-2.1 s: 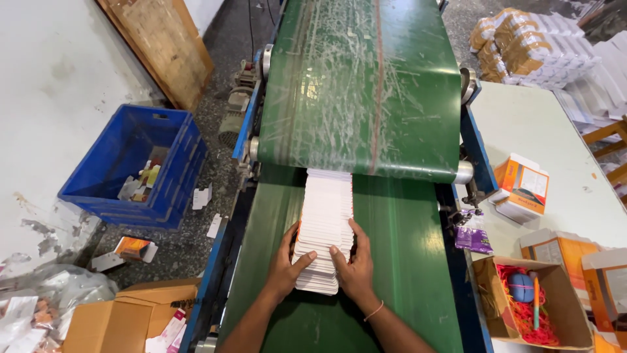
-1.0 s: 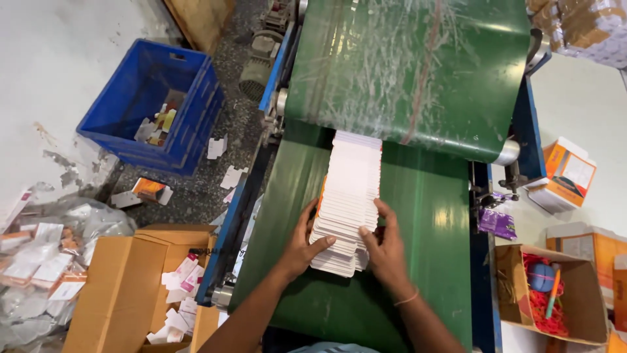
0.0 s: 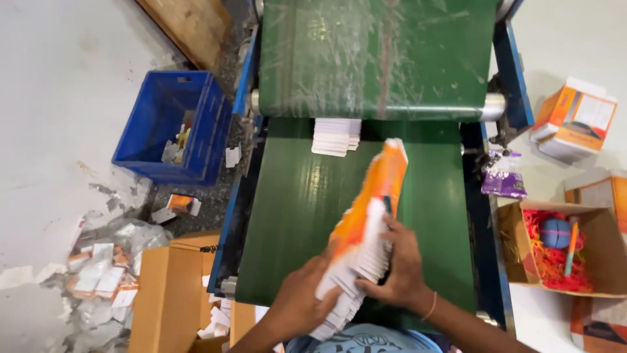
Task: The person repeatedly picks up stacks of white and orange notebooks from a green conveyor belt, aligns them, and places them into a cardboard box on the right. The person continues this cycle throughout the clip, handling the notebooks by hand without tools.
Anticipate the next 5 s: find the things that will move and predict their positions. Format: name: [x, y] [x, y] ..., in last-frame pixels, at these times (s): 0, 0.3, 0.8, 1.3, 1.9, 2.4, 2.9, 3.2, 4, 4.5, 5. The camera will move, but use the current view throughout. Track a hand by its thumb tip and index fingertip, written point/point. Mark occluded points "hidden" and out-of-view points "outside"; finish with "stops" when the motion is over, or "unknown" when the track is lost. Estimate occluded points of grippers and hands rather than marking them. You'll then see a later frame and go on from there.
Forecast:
stack of orange and white flat cartons: [364, 235] [403, 153] [403, 160] [404, 162] [385, 240] [445, 306] [459, 345] [476, 337] [410, 299] [384, 286] [397, 240]
left hand: [338, 290]/[330, 238] [388, 209]/[390, 149] [390, 214]/[386, 147] [408, 222]/[384, 144] [374, 240]/[377, 234] [440, 223]/[443, 226] [517, 227]/[516, 229] [541, 235]/[539, 233] [391, 261]/[399, 262] [352, 272]/[394, 226] [368, 302]/[355, 289]
right hand: [359, 280]/[383, 233] [411, 201]/[458, 138] [404, 217]/[418, 162] [396, 190]/[429, 130] [424, 249]/[429, 203] [484, 329]/[475, 292] outside/[478, 335] outside/[499, 325] [453, 316]/[419, 284] [397, 306]/[397, 248] [411, 248]/[392, 231]

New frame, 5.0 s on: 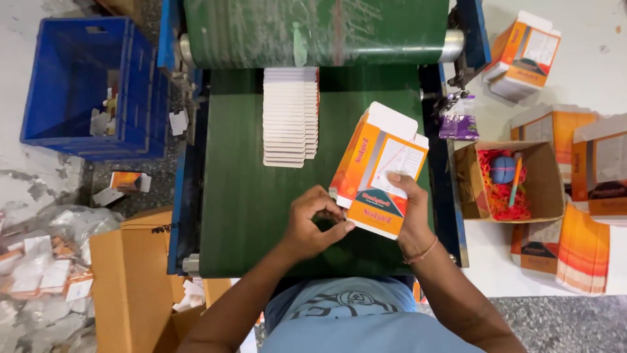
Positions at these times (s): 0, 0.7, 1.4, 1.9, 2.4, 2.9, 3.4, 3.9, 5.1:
stack of orange and white flat cartons: [380, 172] [379, 184] [384, 187] outside outside [502, 348] hidden hidden hidden
stack of orange and white flat cartons: [290, 116] [290, 116] [290, 116] [290, 116] [290, 116] [290, 116] [290, 116] [302, 122] [310, 115]
left hand: [351, 231]/[339, 220] [353, 205]/[354, 135] [370, 204]/[367, 143] [442, 279]/[462, 253] [445, 284]/[460, 271] [426, 277]/[436, 267] [271, 168]/[252, 145] [292, 122]/[283, 109] [292, 112]/[283, 101]
right hand: [394, 178]/[376, 163] [381, 219]/[410, 146] [402, 226]/[426, 174] outside outside [589, 338]/[610, 345] [351, 175]/[356, 149] [309, 124]/[334, 94] [306, 120]/[319, 87]

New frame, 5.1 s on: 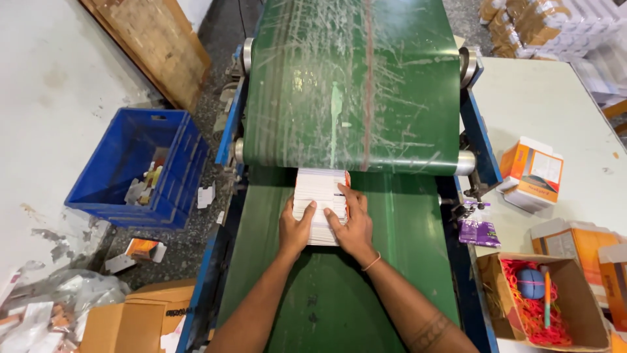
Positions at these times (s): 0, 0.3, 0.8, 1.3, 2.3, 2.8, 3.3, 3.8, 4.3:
left hand: [313, 204]/[305, 194] [313, 205]/[303, 194] [313, 207]/[303, 195] [313, 210]/[304, 196] [312, 217]/[303, 202] [314, 221]/[307, 205] [313, 227]/[303, 210] [313, 230]/[302, 212] [312, 232]/[302, 214]
right hand: [327, 212]/[340, 187] [327, 215]/[340, 189] [327, 216]/[341, 190] [326, 218]/[341, 191] [326, 224]/[340, 197] [327, 228]/[341, 202] [327, 233]/[342, 206] [326, 235]/[340, 208] [338, 229]/[355, 196]

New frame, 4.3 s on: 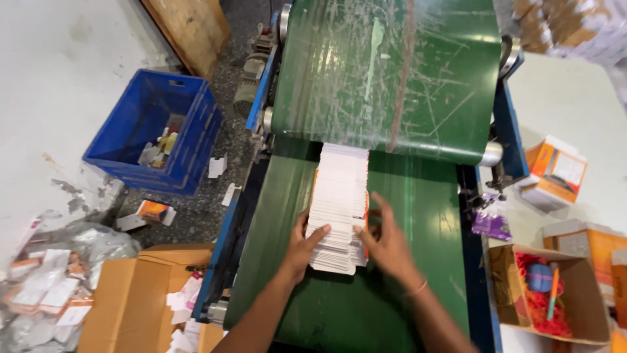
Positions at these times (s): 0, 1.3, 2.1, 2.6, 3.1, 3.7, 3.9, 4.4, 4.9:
stack of orange and white flat cartons: [340, 208] [400, 185] [407, 202] [413, 210] [409, 210] [412, 213] [412, 215] [411, 222] [397, 227]
small bunch of orange and white flat cartons: hidden [364, 193] [364, 193] [364, 193] [364, 193] [358, 196] [360, 199] [302, 206] hidden
left hand: [327, 228]/[316, 208] [378, 232]/[376, 168] [402, 253]/[390, 186] [405, 271]/[390, 199] [309, 221]/[309, 216] [298, 191]/[300, 186] [300, 187]/[296, 183] [235, 227]/[221, 217] [389, 285]/[377, 215]
right hand: [356, 227]/[375, 194] [400, 236]/[421, 183] [396, 241]/[424, 181] [396, 208]/[447, 179] [398, 215]/[440, 184] [398, 219]/[439, 188] [398, 220]/[442, 188] [400, 230]/[444, 195] [399, 296]/[419, 223]

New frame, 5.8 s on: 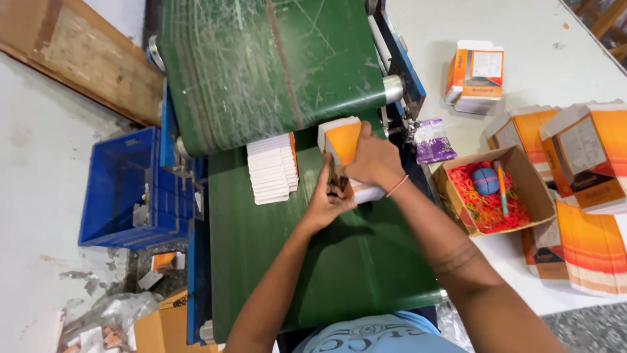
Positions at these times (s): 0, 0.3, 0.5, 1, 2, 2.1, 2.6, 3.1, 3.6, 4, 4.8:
stack of orange and white flat cartons: [348, 159] [368, 225] [386, 251] [517, 253] [401, 249] [397, 256] [376, 260] [379, 204] [353, 220] [363, 216] [356, 220]
left hand: [356, 205]/[325, 156] [354, 237]/[356, 229] [376, 259]/[375, 236] [463, 197]/[464, 191] [376, 252]/[378, 243] [363, 235]/[370, 232] [348, 253]/[372, 232] [352, 280]/[347, 260] [333, 245]/[307, 190] [357, 250]/[327, 193] [357, 253]/[335, 199]
right hand: [337, 170]/[370, 122] [388, 230]/[382, 187] [391, 266]/[382, 240] [520, 306]/[497, 271] [426, 265]/[392, 242] [425, 271]/[388, 243] [391, 278]/[375, 224] [393, 215]/[375, 201] [355, 248]/[348, 200] [414, 223]/[417, 177] [371, 256]/[372, 205]

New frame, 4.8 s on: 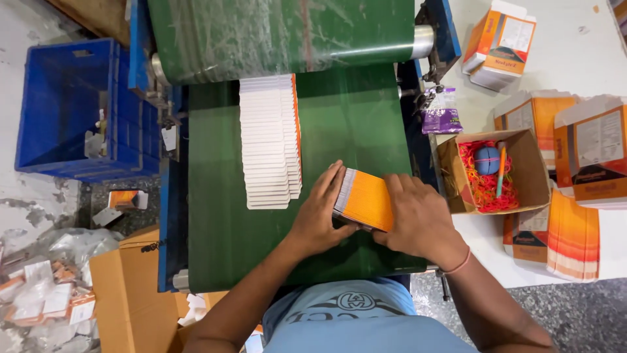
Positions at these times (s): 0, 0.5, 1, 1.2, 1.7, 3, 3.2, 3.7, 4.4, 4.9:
stack of orange and white flat cartons: [372, 201] [387, 239] [548, 348] outside outside stops
stack of orange and white flat cartons: [270, 140] [270, 140] [270, 140] [270, 140] [270, 140] [266, 119] [264, 119] [271, 121] [279, 118] [304, 123]
left hand: [359, 226]/[342, 167] [382, 254]/[381, 196] [409, 279]/[422, 259] [398, 273]/[409, 254] [378, 272]/[387, 254] [252, 116]/[247, 107] [255, 120]/[251, 109] [264, 124]/[258, 110] [262, 130]/[259, 119] [276, 140]/[277, 126]
right hand: [376, 233]/[386, 179] [415, 273]/[437, 225] outside/[507, 350] outside unknown

